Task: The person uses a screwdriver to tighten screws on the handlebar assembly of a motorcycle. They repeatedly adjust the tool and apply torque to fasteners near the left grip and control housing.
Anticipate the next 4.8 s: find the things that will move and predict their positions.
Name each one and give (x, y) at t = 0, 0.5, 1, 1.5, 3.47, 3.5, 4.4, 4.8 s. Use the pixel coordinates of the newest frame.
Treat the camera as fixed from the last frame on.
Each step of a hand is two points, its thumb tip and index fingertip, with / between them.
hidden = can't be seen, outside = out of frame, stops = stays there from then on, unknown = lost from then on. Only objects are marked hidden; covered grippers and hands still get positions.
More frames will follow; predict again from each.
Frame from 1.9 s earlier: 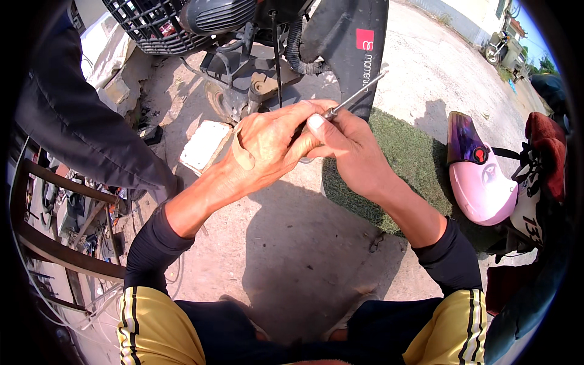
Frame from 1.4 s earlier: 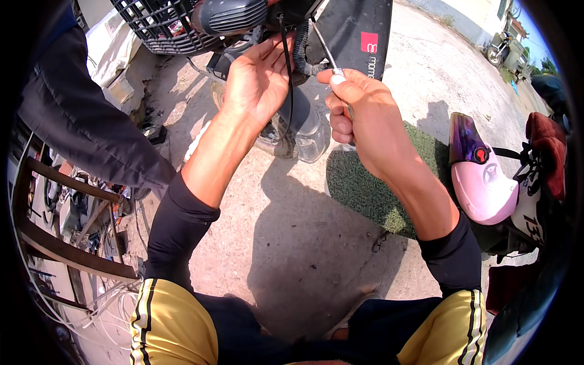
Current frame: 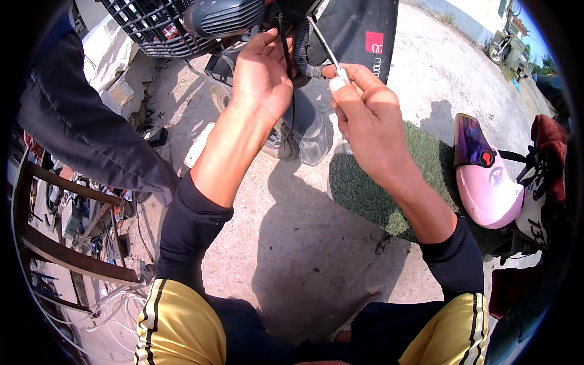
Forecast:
orange-handled screwdriver: (341, 73) (326, 58) (306, 33) (310, 41) (269, 104) (267, 104) (276, 64) (272, 74)
left hand: (268, 31)/(286, 29) (266, 33)/(288, 32) (263, 39)/(283, 43) (273, 40)/(290, 40) (278, 77)/(292, 58) (276, 81)/(292, 63) (243, 98)/(260, 86) (256, 113)/(243, 67)
right hand: (337, 81)/(326, 82) (320, 59)/(312, 55) (301, 30)/(287, 36) (303, 37)/(295, 43) (270, 90)/(256, 96) (269, 90)/(256, 96) (278, 48)/(265, 52) (298, 44)/(275, 42)

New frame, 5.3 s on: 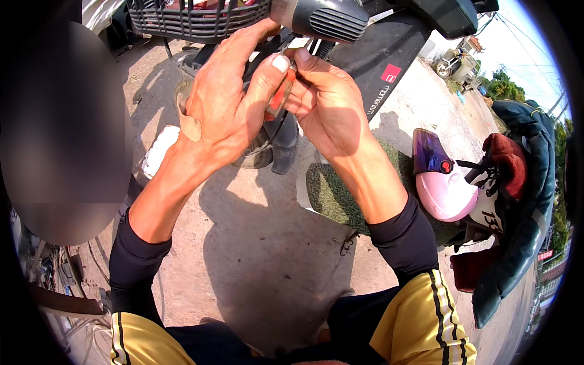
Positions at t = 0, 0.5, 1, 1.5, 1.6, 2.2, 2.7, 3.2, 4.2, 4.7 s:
orange-handled screwdriver: (287, 73) (268, 89) (366, 89) (455, 50) (463, 50) (456, 54) (451, 55) (443, 52) stops
black scooter handlebar and front assembly with basket: (327, 18) (327, 18) (284, 18) (279, 19) (279, 16) (280, 21) (295, 24) (309, 14) (316, 26) (297, 21)
left hand: (274, 71)/(266, 28) (254, 75)/(240, 81) (309, 41)/(311, 9) (303, 23)/(303, 8) (297, 21)/(296, 7) (308, 28)/(313, 11) (302, 65)/(309, 18) (219, 0)/outside outside (193, 4)/outside
right hand: (306, 50)/(281, 56) (272, 50)/(265, 72) (357, 92)/(358, 86) (445, 10)/outside (446, 7)/outside (441, 13)/(429, 10) (448, 17)/(423, 26) (414, 20)/(411, 24) (416, 5)/(411, 16) (414, 19)/(417, 6)

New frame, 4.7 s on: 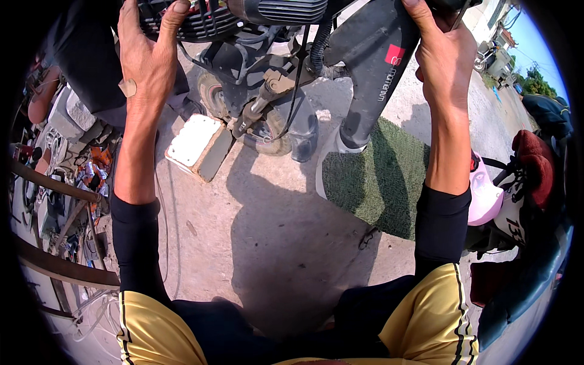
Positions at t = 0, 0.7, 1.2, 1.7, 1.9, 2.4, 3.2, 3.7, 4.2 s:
orange-handled screwdriver: (455, 26) hidden hidden hidden hidden hidden hidden (438, 34) (439, 37)
black scooter handlebar and front assembly with basket: (283, 9) outside (244, 2) outside outside (284, 4) (228, 22) hidden hidden
left hand: (187, 7)/outside (321, 69)/(299, 65) (302, 75)/(296, 69) (314, 64)/(294, 68) (312, 61)/(289, 60) (281, 52)/(267, 41) (303, 66)/(293, 54) (302, 82)/(287, 80) (287, 72)/(269, 76)
right hand: outside (401, 5)/(396, 11) (405, 11)/(401, 19) (400, 11)/(398, 23) (387, 16)/(397, 22) (380, 8)/(400, 14) (395, 14)/(390, 15) (405, 16)/(401, 3) (400, 25)/(405, 8)

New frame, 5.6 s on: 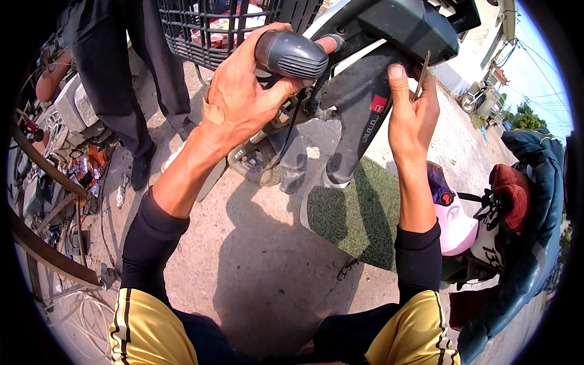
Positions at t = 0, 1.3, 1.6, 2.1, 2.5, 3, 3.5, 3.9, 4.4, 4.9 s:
orange-handled screwdriver: (417, 93) (269, 32) (285, 36) (287, 33) (291, 34) (287, 33) (292, 33) (298, 35) (295, 32) (290, 34)
black scooter handlebar and front assembly with basket: (292, 55) (303, 60) stops
left hand: (302, 80)/(286, 29) (274, 55)/(261, 30) (293, 38)/(273, 28) (298, 31)/(276, 27) (300, 31)/(278, 27) (294, 33)/(274, 25) (293, 44)/(282, 23) (291, 47)/(292, 22) (289, 43)/(289, 17) (286, 42)/(284, 14)
right hand: (395, 64)/(401, 66) (389, 78)/(378, 69) (407, 71)/(410, 69) (393, 65)/(399, 60) (385, 67)/(393, 61) (383, 68)/(389, 63) stops

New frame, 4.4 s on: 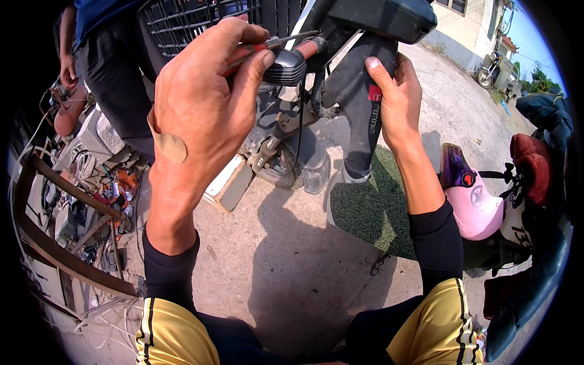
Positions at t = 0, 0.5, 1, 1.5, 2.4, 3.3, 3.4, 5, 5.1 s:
orange-handled screwdriver: (267, 45) (265, 48) (284, 47) (296, 118) (251, 118) hidden hidden (294, 99) (290, 106)
left hand: (265, 56)/(259, 34) (264, 56)/(255, 31) (274, 55)/(270, 51) (278, 129)/(273, 106) (248, 130)/(251, 112) (272, 113)/(269, 98) (276, 114)/(273, 99) (291, 105)/(285, 117) (288, 102)/(286, 116)
right hand: (370, 58)/(378, 53) (368, 58)/(378, 52) (363, 56)/(376, 52) (355, 66)/(377, 54) (328, 100)/(394, 45) (317, 98)/(389, 39) (324, 96)/(386, 40) (339, 104)/(389, 48) (338, 104)/(386, 49)

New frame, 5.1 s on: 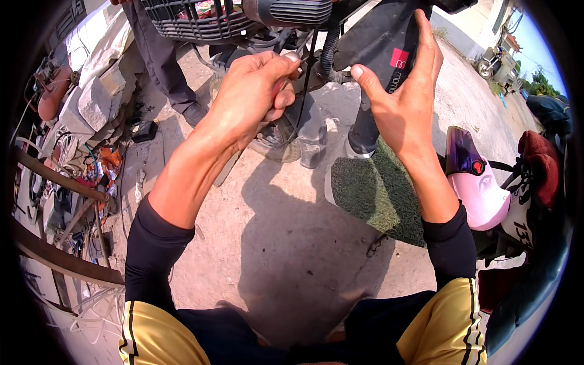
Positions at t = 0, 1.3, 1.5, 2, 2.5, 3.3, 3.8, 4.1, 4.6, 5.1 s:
orange-handled screwdriver: (294, 66) (367, 82) (328, 64) (304, 55) (296, 62) (304, 66) (304, 71) (290, 71) (268, 53) (277, 50)
left hand: (292, 61)/(289, 78) (298, 54)/(319, 45) (309, 46)/(329, 38) (304, 51)/(321, 36) (301, 53)/(316, 42) (298, 52)/(317, 37) (292, 52)/(315, 39) (270, 57)/(291, 46) (263, 77)/(262, 45) (267, 68)/(265, 46)
right hand: (354, 68)/(417, 13) (366, 100)/(389, 71) (331, 86)/(341, 50) (309, 72)/(299, 51) (295, 71)/(290, 53) (307, 84)/(296, 66) (300, 89)/(294, 73) (283, 77)/(279, 57) (296, 82)/(286, 32) (394, 54)/(425, 43)

